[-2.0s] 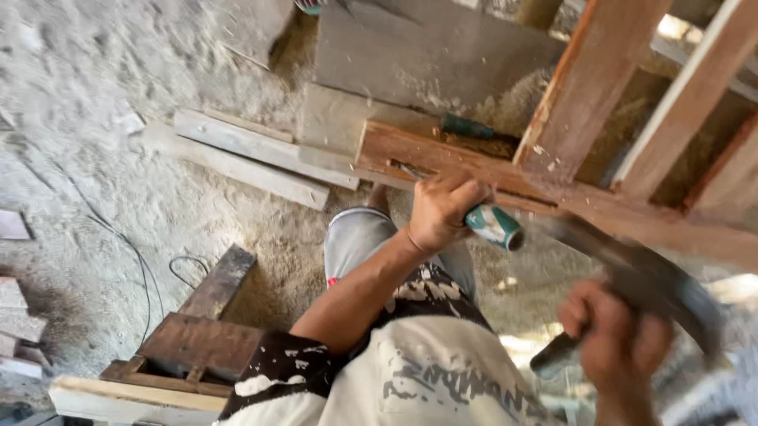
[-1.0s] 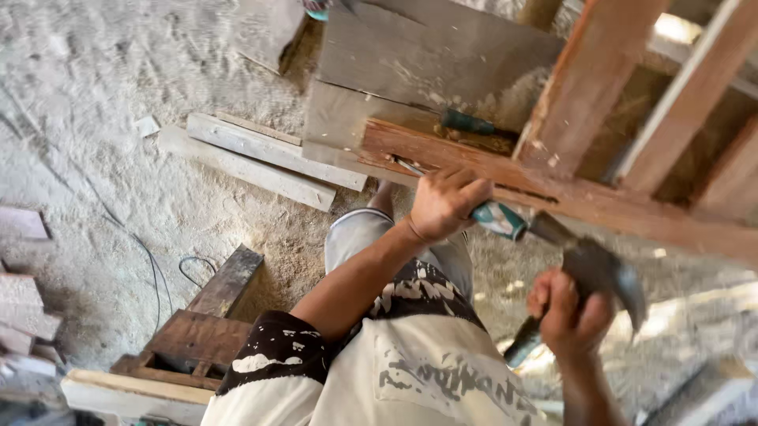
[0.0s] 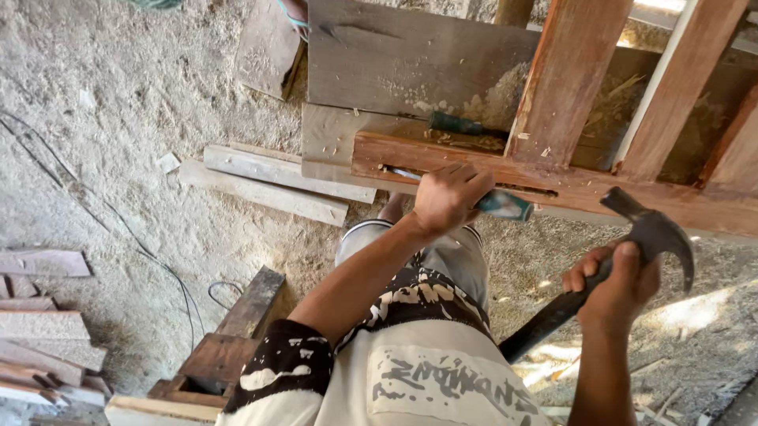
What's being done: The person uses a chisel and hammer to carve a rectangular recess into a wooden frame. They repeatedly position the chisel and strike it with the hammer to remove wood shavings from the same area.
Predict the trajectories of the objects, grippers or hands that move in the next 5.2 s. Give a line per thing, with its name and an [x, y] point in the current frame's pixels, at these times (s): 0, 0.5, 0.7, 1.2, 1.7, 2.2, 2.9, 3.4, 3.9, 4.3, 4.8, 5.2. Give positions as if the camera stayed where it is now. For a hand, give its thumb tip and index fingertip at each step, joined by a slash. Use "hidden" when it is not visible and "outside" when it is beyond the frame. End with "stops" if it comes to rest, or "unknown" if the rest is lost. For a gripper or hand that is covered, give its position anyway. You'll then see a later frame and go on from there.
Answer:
chisel with teal and white handle: [464, 194] [292, 178] [341, 167] [365, 182] [396, 237] [341, 171] [366, 189] [372, 198] [258, 225] [276, 199] [283, 201] [319, 188]
claw hammer with black handle: [604, 272] [614, 273] [623, 260] [667, 232] [648, 212] [559, 188] [581, 181] [583, 180] [544, 176] [529, 184] [532, 179] [481, 196]
left hand: [498, 191]/[483, 188] [316, 150]/[307, 160] [354, 158]/[346, 156] [387, 170]/[379, 169] [403, 227]/[399, 232] [355, 166]/[341, 158] [373, 175]/[365, 180] [385, 177]/[374, 177] [266, 192]/[277, 204] [279, 170]/[291, 185] [290, 172]/[299, 185] [329, 177]/[329, 180]
right hand: [624, 251]/[610, 258] [633, 246]/[618, 251] [632, 228]/[626, 232] [663, 210]/[655, 213] [630, 195]/[628, 204] [539, 191]/[545, 197] [553, 185]/[559, 189] [559, 180]/[560, 181] [518, 183]/[522, 183] [506, 188]/[520, 199] [508, 188]/[519, 199] [465, 213]/[452, 188]

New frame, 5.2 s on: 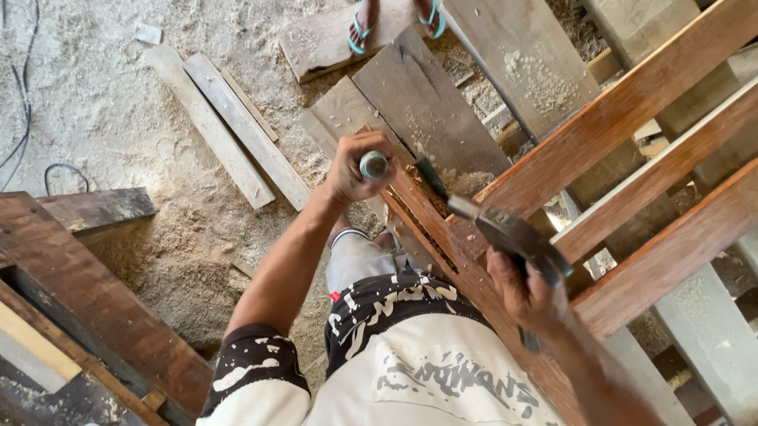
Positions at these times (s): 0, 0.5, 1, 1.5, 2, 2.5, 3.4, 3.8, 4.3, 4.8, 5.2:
chisel with teal and white handle: [372, 163] [353, 152] [337, 126] [308, 133] [304, 153] [334, 155] [358, 164] [298, 130] [328, 163] [346, 174] [359, 170]
claw hammer with black handle: [518, 260] [475, 220] [523, 224] [552, 262] [528, 268] [516, 264] [455, 265] [482, 227] [504, 225] [492, 244] [444, 234]
left hand: [389, 163]/[385, 165] [381, 159]/[378, 143] [369, 119]/[362, 120] [300, 100]/[298, 107] [329, 142]/[319, 144] [359, 149]/[348, 151] [385, 161]/[372, 166] [322, 123]/[323, 121] [356, 163]/[346, 161] [376, 171]/[364, 168] [384, 177]/[375, 174]
right hand: [500, 263]/[495, 242] [417, 196]/[415, 161] [495, 217]/[502, 235] [549, 237]/[540, 237] [520, 251]/[515, 262] [500, 258]/[492, 251] [407, 244]/[435, 212] [461, 251]/[457, 223] [474, 244]/[471, 230] [466, 259]/[474, 247] [396, 255]/[423, 216]

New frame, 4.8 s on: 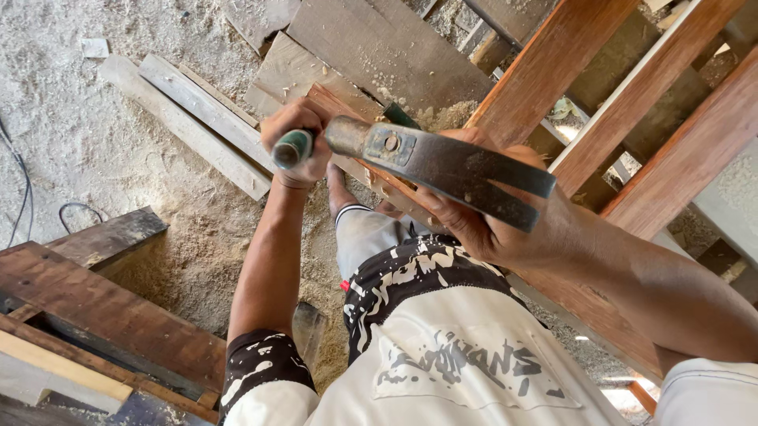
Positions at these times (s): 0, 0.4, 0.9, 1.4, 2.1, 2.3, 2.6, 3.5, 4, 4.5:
chisel with teal and white handle: [298, 144] [313, 135] [305, 135] [336, 179] [396, 195] [394, 189] [398, 182] [406, 220] [433, 130] [463, 176]
claw hammer with black handle: [456, 178] [410, 180] [361, 194] [519, 115] [553, 217] [542, 212] [533, 214] [526, 215] [537, 229] [514, 211]
left hand: [329, 131]/[316, 132] [344, 135]/[332, 135] [341, 130]/[328, 128] [362, 173]/[350, 161] [421, 211]/[409, 192] [423, 211]/[411, 185] [418, 204]/[410, 178] [416, 237]/[413, 210] [443, 165]/[468, 137] [482, 199]/[495, 180]
right hand: [431, 203]/[438, 187] [363, 219]/[380, 167] [323, 185]/[317, 145] [483, 113]/[473, 103] [541, 199]/[539, 202] [532, 197]/[532, 199] [521, 213]/[518, 216] [499, 199]/[502, 197] [524, 215]/[545, 208] [499, 221]/[516, 201]

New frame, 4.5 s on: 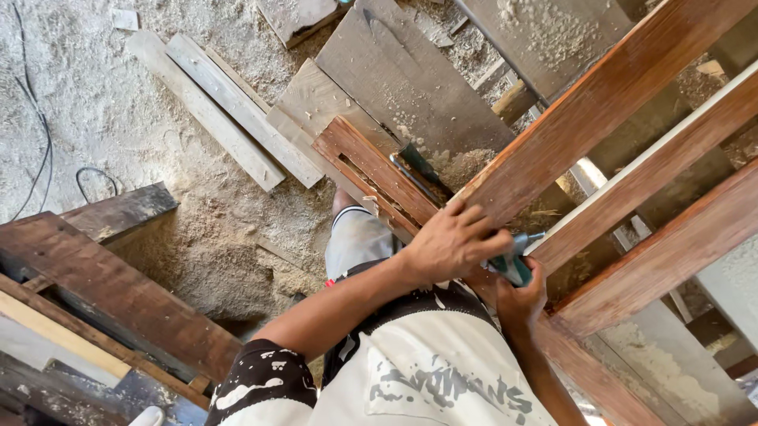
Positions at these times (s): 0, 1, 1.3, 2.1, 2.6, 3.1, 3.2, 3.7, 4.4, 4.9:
chisel with teal and white handle: [468, 231] [420, 245] [416, 239] [425, 235] [425, 235] [427, 232] [426, 231] [426, 233] [419, 231] [421, 238]
claw hammer with black handle: [516, 266] [537, 303] [529, 329] [542, 343] [541, 349] [532, 388] [497, 346] [504, 357] [484, 329] [496, 347]
left hand: [484, 258]/[500, 243] [432, 269]/[433, 248] [433, 265]/[433, 243] [445, 264]/[445, 239] [440, 258]/[440, 239] [434, 247]/[430, 231] [433, 248]/[429, 231] [429, 252]/[426, 236] stops
right hand: [500, 273]/[521, 256] [528, 295]/[521, 297] [521, 322]/[516, 310] [538, 337]/[533, 324] [538, 350]/[536, 329] [522, 389]/[499, 372] [477, 346]/[482, 345] [500, 357]/[489, 358] [474, 336]/[469, 343] [489, 344]/[478, 337]

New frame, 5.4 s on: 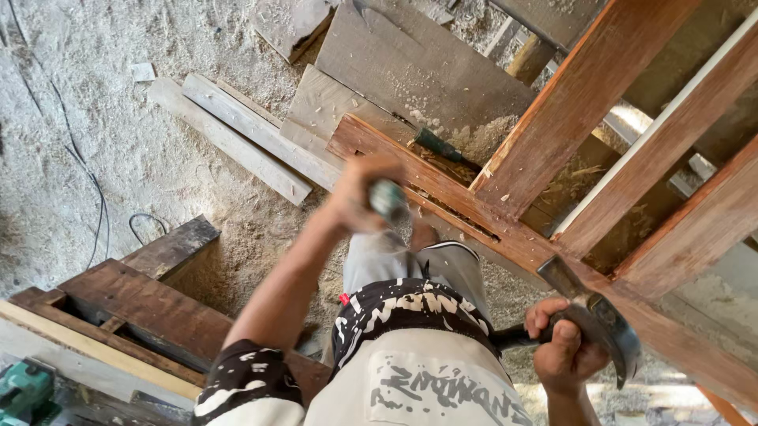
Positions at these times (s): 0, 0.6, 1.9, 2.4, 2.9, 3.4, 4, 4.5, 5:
chisel with teal and white handle: [381, 193] [443, 263] [459, 240] [466, 238] [469, 232] [478, 233] [383, 167] [475, 267] [396, 180]
claw hammer with black handle: [568, 329] [590, 379] [510, 332] [547, 377] outside [543, 353] [573, 348] [593, 325] [597, 306]
left hand: [405, 210]/[397, 197] [445, 289]/[456, 265] [467, 261]/[473, 243] [481, 253]/[477, 234] [489, 248]/[481, 232] [493, 241]/[488, 230] [412, 192]/[410, 182] [487, 265]/[482, 253] [417, 180]/[404, 172]
right hand: [567, 327]/[552, 311] [620, 395]/[591, 362] [579, 404]/[553, 377] [561, 393]/[541, 368] [626, 422]/[584, 405] [551, 349]/[526, 346] [588, 338]/[571, 335] [593, 307]/[585, 311] [572, 285]/[579, 274]

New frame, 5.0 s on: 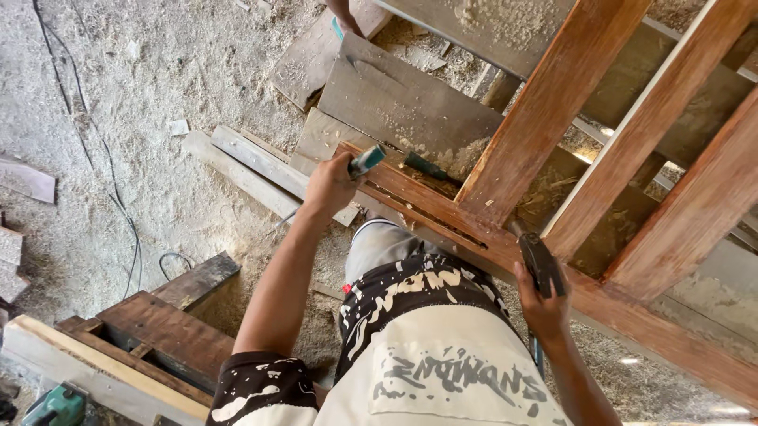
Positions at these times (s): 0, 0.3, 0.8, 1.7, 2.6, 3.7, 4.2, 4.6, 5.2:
chisel with teal and white handle: [345, 176] [316, 169] [341, 232] [370, 199] [388, 197] [368, 236] [371, 189] [361, 169] [379, 189]
claw hammer with black handle: [540, 284] [541, 247] [503, 229] [471, 187] stops
left hand: [364, 175]/[352, 169] [329, 177]/[327, 170] [351, 232]/[349, 226] [393, 210]/[392, 197] [399, 206]/[400, 194] [390, 236]/[389, 220] [396, 202]/[389, 187] [388, 189]/[383, 170] [390, 191]/[379, 181]
right hand: [517, 266]/[525, 256] [526, 248]/[541, 238] [451, 226]/[468, 196] [386, 227]/[397, 208] [428, 207]/[438, 189] [390, 257]/[400, 236] [380, 210]/[392, 195] [366, 182]/[379, 179] [403, 172]/[409, 170]

